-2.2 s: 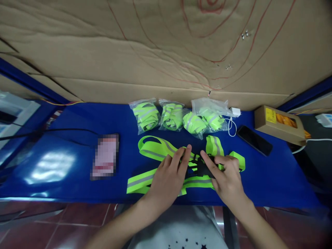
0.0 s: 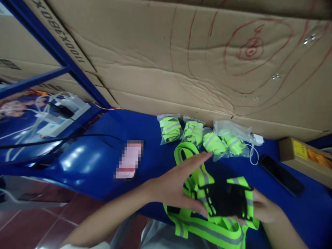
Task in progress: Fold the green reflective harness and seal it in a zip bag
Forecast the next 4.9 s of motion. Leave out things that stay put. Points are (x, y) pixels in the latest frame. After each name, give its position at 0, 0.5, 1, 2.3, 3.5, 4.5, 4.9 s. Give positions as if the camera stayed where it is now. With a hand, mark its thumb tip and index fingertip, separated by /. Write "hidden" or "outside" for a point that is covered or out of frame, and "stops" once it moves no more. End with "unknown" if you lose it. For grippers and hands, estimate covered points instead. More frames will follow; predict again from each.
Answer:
green reflective harness: (215, 204) (246, 208) (214, 204) (209, 193) (211, 200) (207, 202) (212, 200)
left hand: (206, 220)/(211, 157) outside/(247, 180) (215, 227)/(218, 183) (213, 178)/(211, 167) (222, 186)/(227, 190) (213, 187)/(222, 182) (216, 197)/(231, 202)

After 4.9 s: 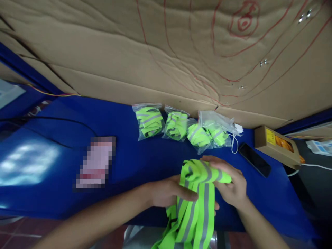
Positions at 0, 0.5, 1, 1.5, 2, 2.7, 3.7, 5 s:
green reflective harness: (196, 202) (192, 189) (176, 144) (176, 152) (168, 133) (172, 148) (201, 194) (192, 197)
left hand: (200, 201)/(215, 200) (191, 174)/(198, 168) (173, 138)/(172, 129) (165, 150)/(163, 135) (161, 121)/(157, 111) (168, 146)/(176, 129) (196, 185)/(203, 164) (187, 181)/(209, 191)
right hand: (209, 176)/(208, 163) (210, 175)/(210, 146) (184, 177)/(180, 164) (174, 187)/(179, 171) (187, 173)/(182, 158) (195, 170)/(191, 167) (203, 174)/(201, 162) (205, 188)/(194, 179)

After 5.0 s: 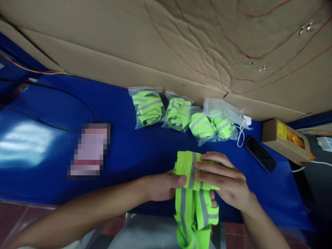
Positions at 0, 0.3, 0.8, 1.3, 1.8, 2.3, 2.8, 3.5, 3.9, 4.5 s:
green reflective harness: (194, 195) (198, 182) (204, 173) (219, 151) (236, 149) (245, 147) (260, 155) (242, 141) (230, 135) (219, 136)
left hand: (190, 179)/(212, 188) (201, 178)/(207, 175) (195, 168)/(200, 158) (203, 173)/(199, 146) (195, 162)/(197, 150) (193, 155)/(194, 147) (192, 146)/(196, 145) (185, 141)/(187, 135) (176, 131)/(173, 121) (177, 131)/(175, 121)
right hand: (208, 184)/(197, 176) (218, 171)/(207, 141) (206, 162)/(210, 152) (228, 148)/(243, 143) (261, 138)/(265, 131) (270, 149)/(274, 136) (285, 160)/(290, 144) (277, 141)/(278, 133) (264, 136)/(264, 130) (252, 136)/(250, 133)

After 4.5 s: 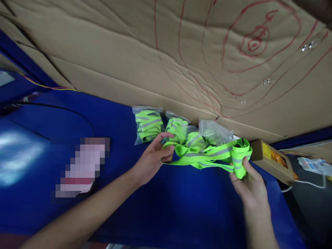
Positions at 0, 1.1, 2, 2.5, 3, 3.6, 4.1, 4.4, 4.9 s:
green reflective harness: (214, 155) (217, 199) (191, 206) (188, 178) (190, 177) (194, 177) (194, 180) (186, 168) (189, 173)
clear zip bag: (216, 130) (216, 130) (216, 130) (216, 130) (216, 130) (216, 130) (216, 130) (213, 130) (204, 139)
left hand: (177, 150)/(175, 140) (227, 219)/(224, 180) (194, 209)/(202, 199) (190, 185)/(194, 173) (191, 188)/(198, 163) (195, 202)/(192, 150) (203, 201)/(198, 172) (197, 177)/(190, 161) (194, 182)/(193, 160)
right hand: (241, 156)/(239, 152) (226, 187)/(236, 164) (201, 191)/(190, 192) (214, 175)/(199, 160) (192, 179)/(189, 184) (194, 179)/(188, 171) (206, 186)/(203, 163) (205, 137)/(208, 129) (209, 160)/(204, 158)

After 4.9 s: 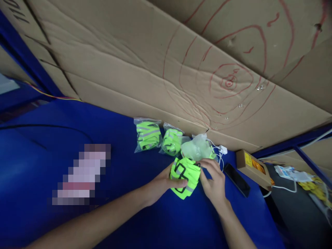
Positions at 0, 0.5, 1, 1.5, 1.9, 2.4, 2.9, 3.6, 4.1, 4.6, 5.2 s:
green reflective harness: (185, 177) (189, 187) (188, 188) (188, 186) (183, 173) (188, 175) (184, 174) (184, 176) (186, 174) (184, 174) (181, 168)
clear zip bag: (197, 149) (197, 152) (195, 156) (191, 159) (192, 151) (191, 152) (180, 153) (175, 153) (175, 153) (176, 159) (170, 151)
left hand: (190, 182)/(188, 166) (191, 206)/(194, 176) (192, 207)/(195, 188) (192, 199)/(193, 178) (190, 178)/(186, 163) (188, 181)/(188, 164) (188, 177)/(181, 154) (189, 182)/(186, 167) (192, 180)/(190, 168) (191, 183)/(192, 182) (187, 173)/(185, 163)
right hand: (201, 166)/(198, 164) (205, 176)/(199, 172) (202, 178)/(199, 177) (205, 179)/(201, 178) (197, 183)/(192, 177) (182, 188)/(183, 173) (185, 181)/(184, 173) (188, 182)/(183, 171) (186, 185)/(190, 174) (189, 178)/(181, 174) (189, 185)/(183, 177)

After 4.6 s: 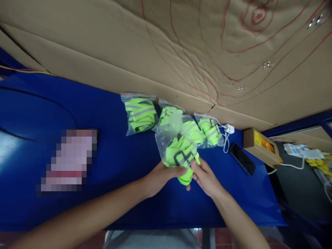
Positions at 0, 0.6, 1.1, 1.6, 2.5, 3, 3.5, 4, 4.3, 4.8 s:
green reflective harness: (182, 158) (179, 152) (168, 136) (172, 140) (161, 203) (163, 194) (163, 179) (161, 181) (162, 180) (162, 184)
clear zip bag: (175, 140) (167, 132) (169, 136) (174, 142) (169, 197) (163, 190) (163, 174) (163, 176) (164, 175) (164, 178)
left hand: (190, 170)/(192, 166) (185, 159)/(184, 145) (190, 159)/(190, 153) (188, 157)/(192, 157) (189, 183)/(178, 177) (180, 163)/(175, 173) (173, 144)/(172, 154) (168, 141)/(168, 155) (168, 141)/(169, 154) (173, 146)/(173, 158)
right hand: (189, 162)/(180, 157) (188, 171)/(182, 161) (187, 174)/(180, 155) (195, 160)/(198, 153) (206, 157)/(199, 152) (182, 181)/(180, 172) (191, 163)/(191, 167) (189, 165)/(192, 171) (190, 164)/(194, 169) (190, 167)/(191, 171)

